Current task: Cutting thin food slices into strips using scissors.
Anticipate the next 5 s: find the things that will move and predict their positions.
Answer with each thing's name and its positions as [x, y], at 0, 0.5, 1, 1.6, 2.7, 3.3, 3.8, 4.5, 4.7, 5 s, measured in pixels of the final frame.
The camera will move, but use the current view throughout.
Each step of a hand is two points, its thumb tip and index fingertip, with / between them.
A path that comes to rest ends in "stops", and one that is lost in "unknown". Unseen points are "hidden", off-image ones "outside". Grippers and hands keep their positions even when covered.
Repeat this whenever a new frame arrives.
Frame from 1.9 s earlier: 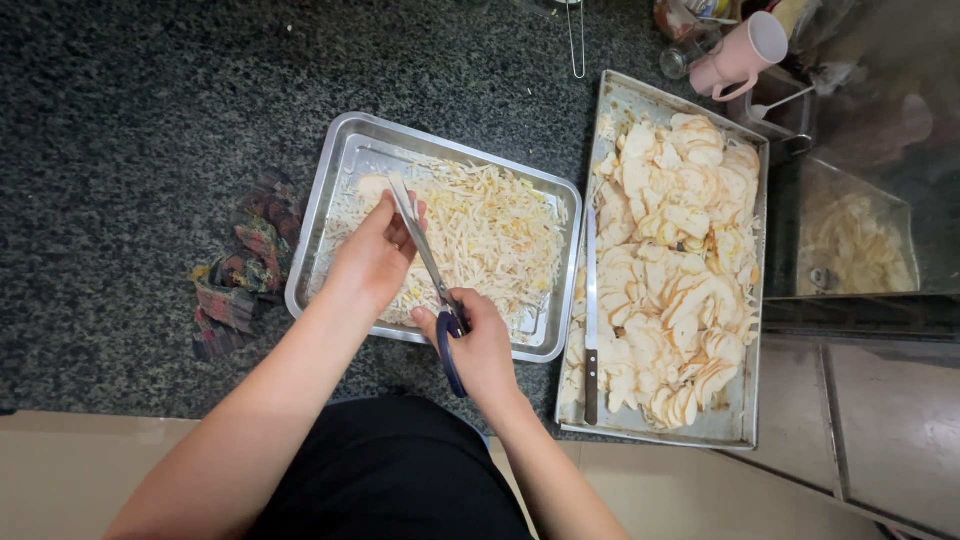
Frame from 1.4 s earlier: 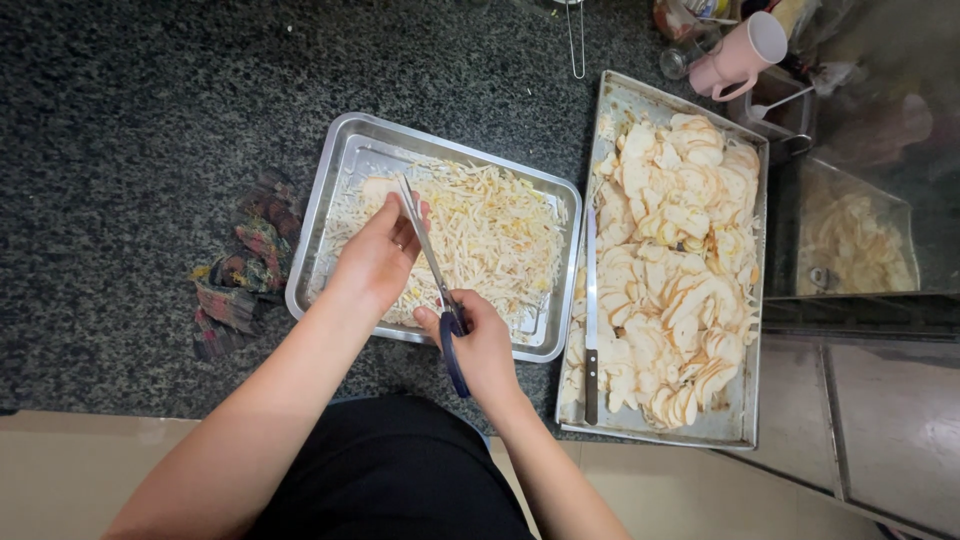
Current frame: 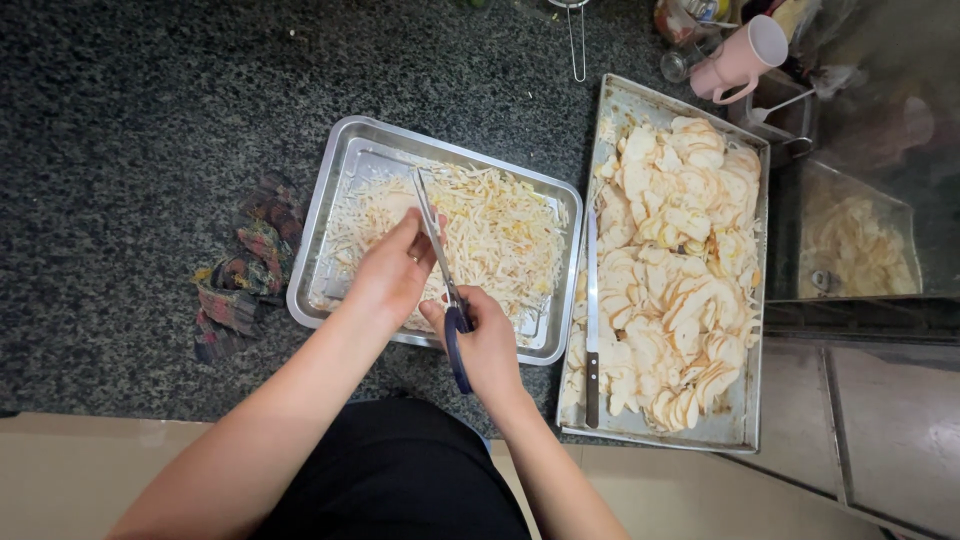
thin pale food slices: [401, 207] [394, 204] [379, 192] stops
left hand: [411, 213]/[423, 210] [405, 206]/[419, 209] [384, 197]/[404, 198] [391, 199]/[410, 200] stops

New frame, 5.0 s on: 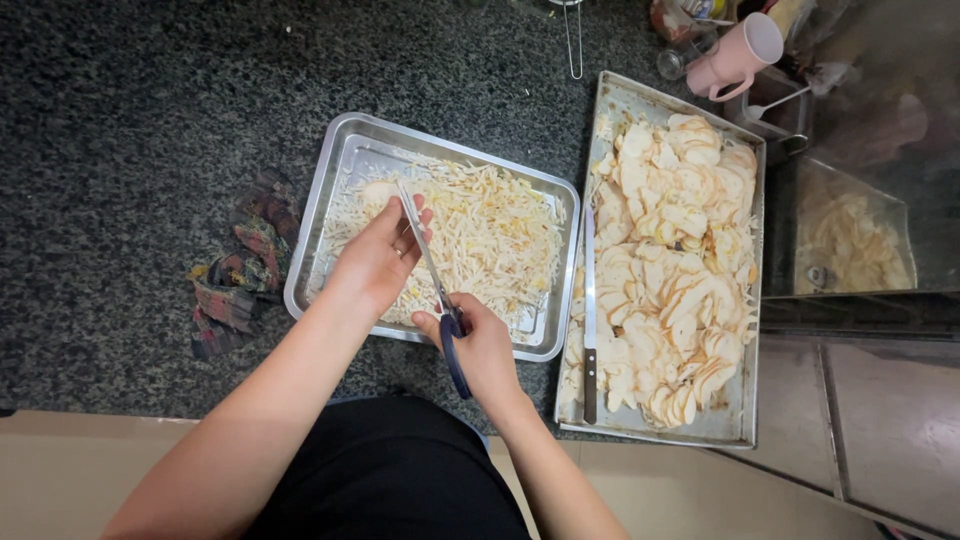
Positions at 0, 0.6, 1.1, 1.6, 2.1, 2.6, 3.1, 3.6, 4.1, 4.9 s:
thin pale food slices: [381, 193] [399, 204] [381, 195] [385, 195] [405, 207] [385, 197] [387, 198] [406, 210] [385, 201] [389, 199]
left hand: [392, 198]/[407, 198] [409, 207]/[422, 209] [390, 200]/[405, 200] [395, 205]/[409, 204] [418, 211]/[428, 216] [395, 200]/[411, 204] [399, 207]/[413, 205] [423, 217]/[433, 222] [399, 206]/[412, 207] [402, 208]/[417, 207]

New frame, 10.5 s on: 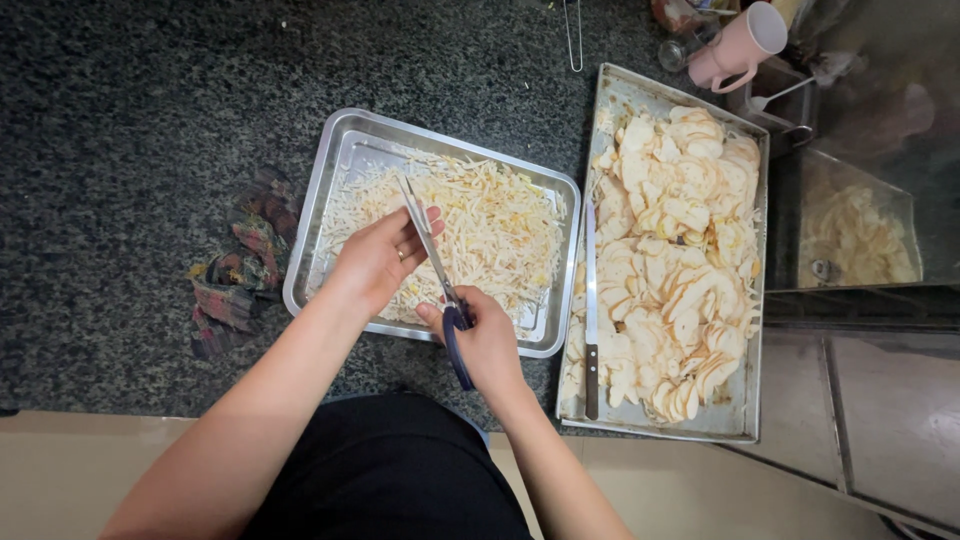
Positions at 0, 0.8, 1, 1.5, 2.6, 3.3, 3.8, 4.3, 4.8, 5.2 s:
left hand: [408, 207]/[420, 208] [404, 206]/[420, 210] [398, 202]/[416, 206] [390, 199]/[406, 198] [409, 211]/[421, 215] [398, 208]/[414, 209] [393, 213]/[411, 211] [394, 210]/[412, 210] [394, 210]/[413, 207] [386, 206]/[410, 207]

